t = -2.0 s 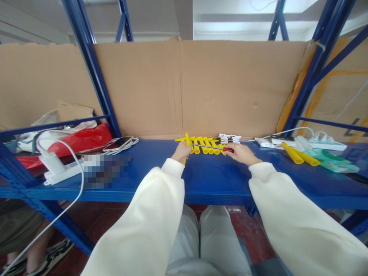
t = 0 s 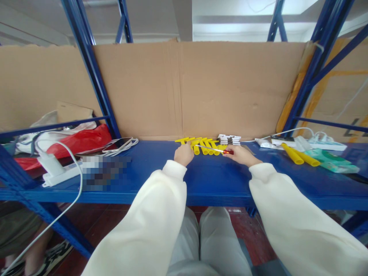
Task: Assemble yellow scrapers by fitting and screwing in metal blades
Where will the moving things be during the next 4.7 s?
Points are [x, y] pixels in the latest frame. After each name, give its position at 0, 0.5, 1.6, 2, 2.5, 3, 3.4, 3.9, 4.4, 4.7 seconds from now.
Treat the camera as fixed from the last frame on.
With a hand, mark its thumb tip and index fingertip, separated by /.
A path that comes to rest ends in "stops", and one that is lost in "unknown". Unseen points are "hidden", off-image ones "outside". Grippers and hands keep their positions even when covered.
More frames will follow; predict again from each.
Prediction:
yellow scraper: [191, 145] [201, 151] [203, 152] stops
red-handled screwdriver: [221, 151] [220, 153] [234, 156] stops
left hand: [189, 149]/[190, 145] [196, 153]/[201, 145] [198, 155]/[203, 148] stops
right hand: [224, 153]/[226, 154] [224, 155]/[225, 156] [241, 154]/[239, 154] unknown

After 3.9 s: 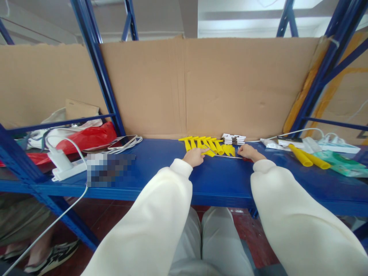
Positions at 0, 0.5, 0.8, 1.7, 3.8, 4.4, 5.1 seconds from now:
yellow scraper: [208, 153] [208, 153] [208, 152] [207, 151] [201, 146] [201, 158] [200, 157]
left hand: [203, 155]/[208, 149] [203, 156]/[209, 149] [203, 155]/[208, 148] [203, 154]/[208, 147] [204, 147]/[206, 134] [207, 151]/[202, 138] [207, 152]/[203, 138]
right hand: [240, 153]/[237, 155] [237, 148]/[234, 149] [215, 148]/[215, 150] [209, 150]/[210, 151] [237, 142]/[237, 138] unknown

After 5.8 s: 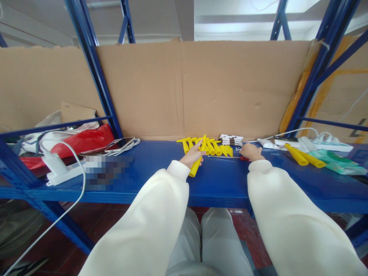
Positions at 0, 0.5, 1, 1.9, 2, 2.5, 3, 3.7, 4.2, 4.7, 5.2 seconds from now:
red-handled screwdriver: [240, 159] [240, 159] [240, 159] [240, 159] [240, 159] [240, 159] [240, 159] [240, 159] [238, 157] [237, 156] [233, 146]
left hand: [205, 153]/[201, 139] [206, 153]/[202, 139] [207, 151]/[200, 138] [210, 155]/[209, 144] [211, 155]/[209, 143] [210, 155]/[209, 144] [211, 154]/[211, 143] [205, 148]/[204, 137] [201, 150]/[196, 139] [202, 154]/[197, 142] [203, 153]/[198, 142]
right hand: [241, 151]/[241, 152] [239, 151]/[241, 150] [240, 153]/[240, 150] [214, 142]/[215, 145] [213, 142]/[214, 145] [211, 143]/[214, 145] [212, 142]/[213, 140] [221, 145]/[220, 140] unknown

